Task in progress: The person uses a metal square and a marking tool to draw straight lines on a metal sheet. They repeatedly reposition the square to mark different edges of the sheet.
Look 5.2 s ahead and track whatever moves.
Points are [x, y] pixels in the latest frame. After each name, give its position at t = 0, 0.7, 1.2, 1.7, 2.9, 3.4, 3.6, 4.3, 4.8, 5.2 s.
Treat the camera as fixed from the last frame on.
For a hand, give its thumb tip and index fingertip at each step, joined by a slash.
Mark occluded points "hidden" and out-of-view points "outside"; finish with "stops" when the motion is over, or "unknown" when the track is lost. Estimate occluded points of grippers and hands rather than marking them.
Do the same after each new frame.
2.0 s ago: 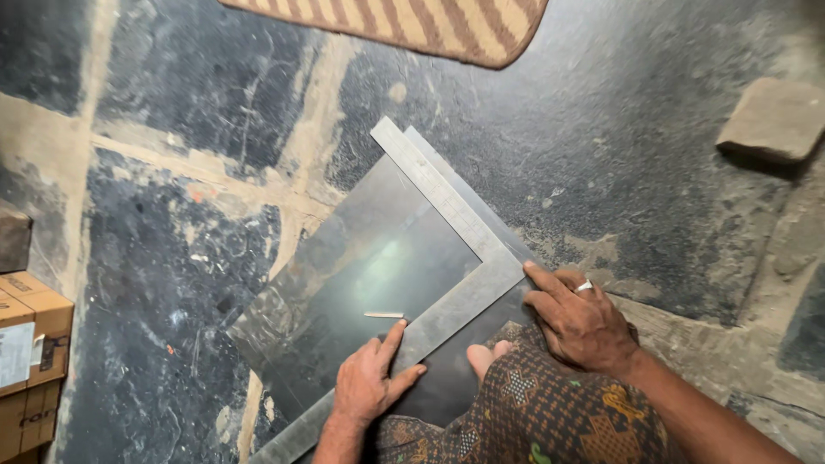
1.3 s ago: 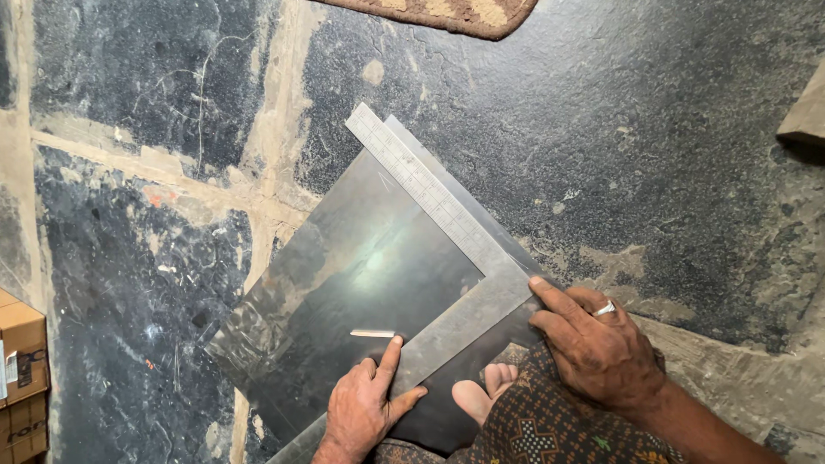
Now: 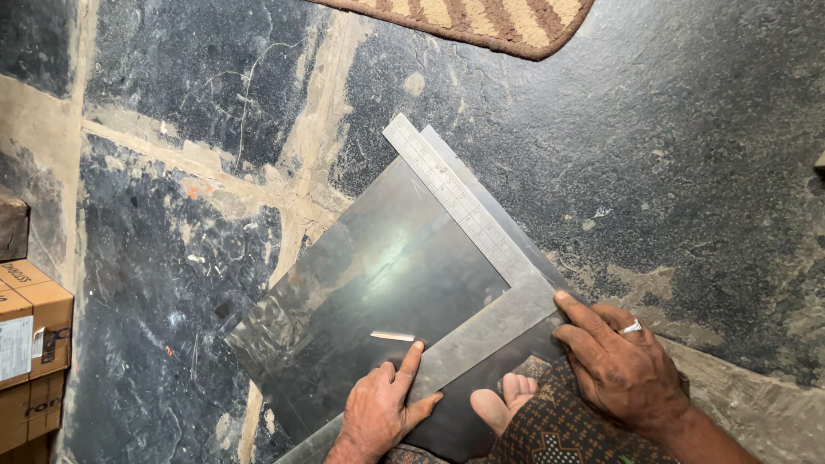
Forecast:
dark pointed marking scriber: hidden hidden hidden hidden [433, 130] hidden hidden hidden hidden [559, 291]
right hand: [566, 352]/[561, 330] [565, 352]/[561, 330] [564, 351]/[560, 331] [567, 351]/[564, 331] [433, 129]/[450, 133] [416, 139]/[435, 138] [434, 158]/[445, 159] [468, 181]/[484, 179] [454, 181]/[471, 181] [577, 317]/[576, 300]

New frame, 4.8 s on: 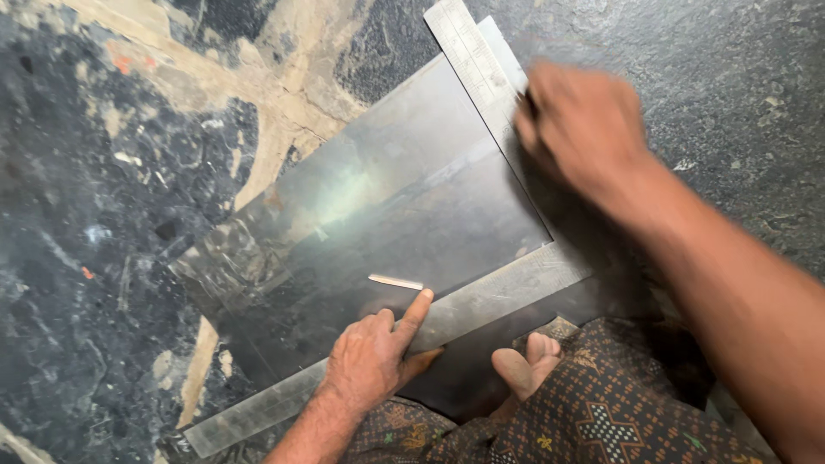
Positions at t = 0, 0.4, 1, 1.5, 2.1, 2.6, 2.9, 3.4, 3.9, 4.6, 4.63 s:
L-shaped metal square: [567, 254] [573, 251] [538, 269] [530, 272] stops
dark pointed marking scriber: hidden [605, 250] [567, 306] [556, 318] stops
left hand: [436, 356]/[426, 288] [438, 356]/[426, 290] [407, 368]/[392, 307] stops
right hand: [518, 97]/[538, 101] [622, 281]/[622, 262] [577, 315]/[583, 295] [571, 333]/[569, 311] stops

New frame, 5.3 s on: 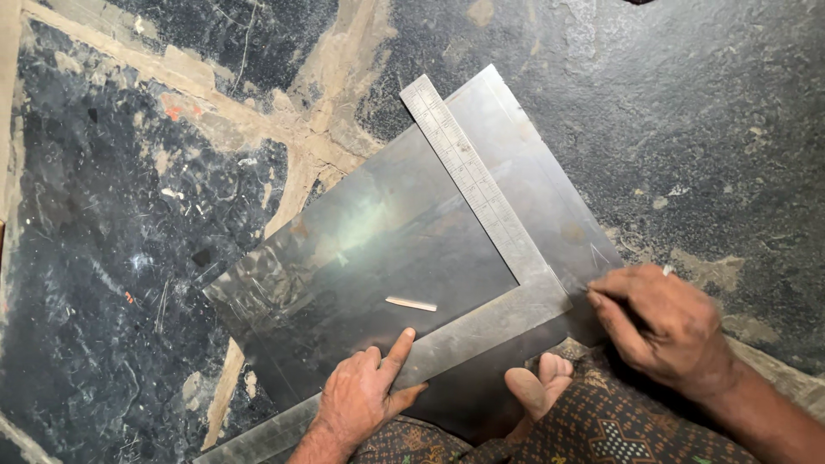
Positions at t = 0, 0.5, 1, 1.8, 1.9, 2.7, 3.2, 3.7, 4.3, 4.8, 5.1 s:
L-shaped metal square: [541, 294] [545, 293] [548, 294] [546, 295] [547, 297] [548, 294] [547, 296] [549, 294] [548, 293] [432, 352] [292, 391]
dark pointed marking scriber: [584, 290] [537, 178] [469, 100] [496, 167] [534, 224] [460, 95] [540, 236] [470, 106] [584, 298] [585, 348] [374, 447]
left hand: [420, 391]/[407, 328] [421, 391]/[408, 328] [422, 392]/[408, 328] [420, 391]/[408, 326] [421, 392]/[409, 328] [421, 393]/[409, 330] [420, 394]/[410, 331] [422, 391]/[411, 329] [420, 391]/[410, 330] [321, 452]/[286, 400] outside
right hand: [596, 302]/[597, 289] [538, 185]/[542, 176] [480, 111]/[485, 123] [495, 174]/[516, 174] [532, 234]/[553, 234] [458, 96]/[474, 92] [532, 249]/[559, 245] [463, 107]/[489, 111] [589, 321]/[593, 301] [557, 383]/[573, 356] outside/[394, 446]

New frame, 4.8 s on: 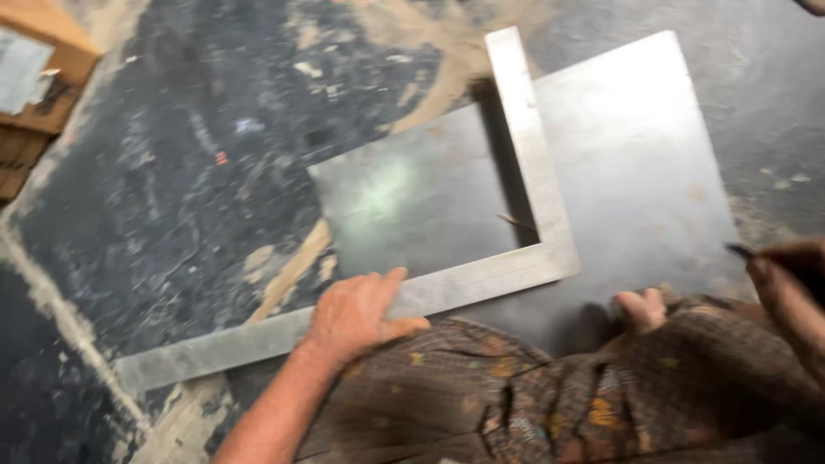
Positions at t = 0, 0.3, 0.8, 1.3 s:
L-shaped metal square: [554, 256] [385, 274] [384, 286] [382, 287]
dark pointed marking scriber: [744, 253] [480, 326] hidden hidden
left hand: [420, 324]/[395, 272] [275, 332]/[240, 334] [281, 328]/[257, 323] [288, 316]/[278, 316]
right hand: [709, 278]/[717, 266] [488, 342]/[499, 329] [396, 343]/[406, 332] [392, 346]/[397, 333]

